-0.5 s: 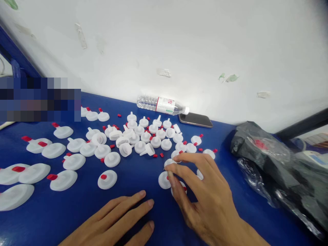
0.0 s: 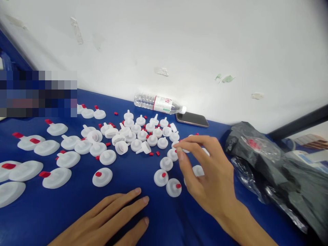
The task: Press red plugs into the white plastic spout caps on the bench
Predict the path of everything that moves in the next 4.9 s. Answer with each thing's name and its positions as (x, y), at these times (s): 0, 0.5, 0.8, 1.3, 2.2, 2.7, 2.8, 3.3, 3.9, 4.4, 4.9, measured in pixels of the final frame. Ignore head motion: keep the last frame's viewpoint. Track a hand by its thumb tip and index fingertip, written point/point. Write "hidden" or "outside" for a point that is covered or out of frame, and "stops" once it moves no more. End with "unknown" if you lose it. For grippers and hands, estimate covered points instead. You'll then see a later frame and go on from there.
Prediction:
white plastic spout cap: (145, 148) (145, 148) (145, 148) (143, 149) (184, 149) (184, 150) (184, 149) (188, 151) (182, 161) (181, 163) (182, 173)
small red plug: hidden hidden hidden hidden hidden hidden hidden hidden (162, 137) (170, 150) (175, 159)
right hand: (181, 151)/(174, 147) (187, 145)/(181, 142) (181, 149)/(176, 149) (187, 152)/(179, 151) (181, 156)/(181, 141) (181, 154)/(181, 141) (181, 153)/(180, 140) (184, 154)/(186, 144) (176, 161)/(176, 145) (174, 163)/(172, 145) (171, 173)/(174, 150)

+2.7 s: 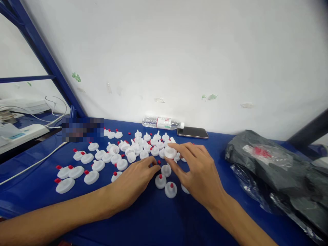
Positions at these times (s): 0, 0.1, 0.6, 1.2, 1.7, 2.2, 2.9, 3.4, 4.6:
white plastic spout cap: (170, 152) (170, 153) (171, 152) (167, 159) (165, 160) (161, 164) (155, 170) (151, 172) (151, 172)
small red plug: hidden hidden hidden (152, 144) (156, 151) (160, 157) (157, 166) (153, 169) (153, 169)
left hand: (149, 172)/(158, 174) (148, 172)/(159, 173) (156, 169)/(166, 172) (156, 149)/(154, 146) (160, 156)/(158, 153) (162, 161)/(161, 157) (159, 168)/(161, 167) (144, 147)/(145, 149) (147, 161)/(162, 161)
right hand: (170, 157)/(168, 146) (170, 156)/(168, 146) (172, 157)/(171, 148) (167, 162)/(164, 149) (165, 164)/(162, 150) (161, 169)/(161, 151) (177, 154)/(170, 150) (166, 168)/(160, 153) (172, 163)/(161, 155)

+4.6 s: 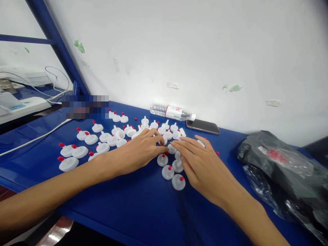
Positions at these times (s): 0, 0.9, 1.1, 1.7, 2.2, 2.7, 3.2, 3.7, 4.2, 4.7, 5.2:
white plastic spout cap: (172, 148) (175, 154) (177, 155) (179, 150) (175, 151) (174, 156) (173, 156) (152, 142) (158, 153) (161, 156) (161, 156)
small red plug: hidden hidden (171, 147) (172, 152) (170, 141) (176, 150) (172, 147) hidden hidden hidden (160, 149)
left hand: (154, 149)/(169, 152) (166, 149)/(169, 148) (171, 150)/(177, 149) (179, 158)/(175, 156) (173, 145)/(173, 143) (177, 152)/(181, 151) (175, 152)/(175, 148) (158, 140)/(158, 141) (159, 151)/(161, 152) (164, 146)/(166, 142) (155, 136)/(157, 139)
right hand: (184, 155)/(170, 146) (182, 150)/(180, 151) (182, 147)/(184, 151) (180, 151)/(179, 147) (175, 159)/(180, 136) (174, 160)/(180, 133) (173, 161)/(176, 139) (189, 152)/(185, 137) (191, 149)/(186, 138) (191, 149)/(184, 141) (188, 151)/(181, 146)

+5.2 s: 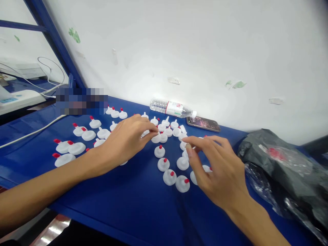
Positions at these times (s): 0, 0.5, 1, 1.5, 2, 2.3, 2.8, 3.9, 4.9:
small red plug: hidden hidden hidden hidden hidden hidden hidden (167, 131) (176, 145)
left hand: (155, 133)/(157, 136) (166, 129)/(169, 129) (156, 141)/(159, 141) (155, 142)/(160, 142) (157, 140)/(161, 143) (155, 139)/(162, 140) (153, 133)/(163, 137) (163, 135)/(167, 137) (179, 147)/(179, 146)
right hand: (190, 148)/(183, 143) (180, 151)/(181, 139) (180, 151)/(180, 139) (179, 152)/(179, 139) (179, 152)/(178, 139) (179, 152)/(179, 139) (180, 151)/(180, 139) (182, 150)/(182, 137) (180, 152)/(179, 142)

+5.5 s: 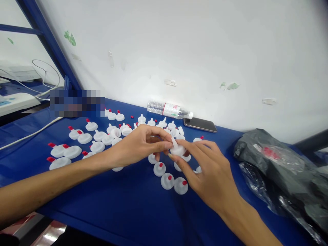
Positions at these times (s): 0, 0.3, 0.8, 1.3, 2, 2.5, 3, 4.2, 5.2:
white plastic spout cap: (177, 150) (180, 148) (179, 151) (178, 151) (178, 152) (177, 153) (184, 150) (186, 148) (195, 144)
small red plug: (171, 139) (171, 136) (173, 140) (172, 141) (172, 142) (173, 144) (184, 138) (188, 136) (193, 135)
left hand: (177, 149)/(176, 148) (173, 136)/(172, 140) (174, 139)/(173, 142) (174, 139)/(175, 144) (174, 143)/(175, 140) (176, 142)/(176, 135) (175, 141)/(176, 137) (172, 138)/(169, 137) (172, 139)/(169, 138)
right hand: (176, 155)/(176, 144) (177, 152)/(178, 141) (176, 154)/(176, 144) (176, 155)/(175, 144) (176, 156)/(172, 137) (176, 157)/(172, 139) (179, 152)/(182, 137) (183, 150)/(188, 136) (192, 147)/(193, 134)

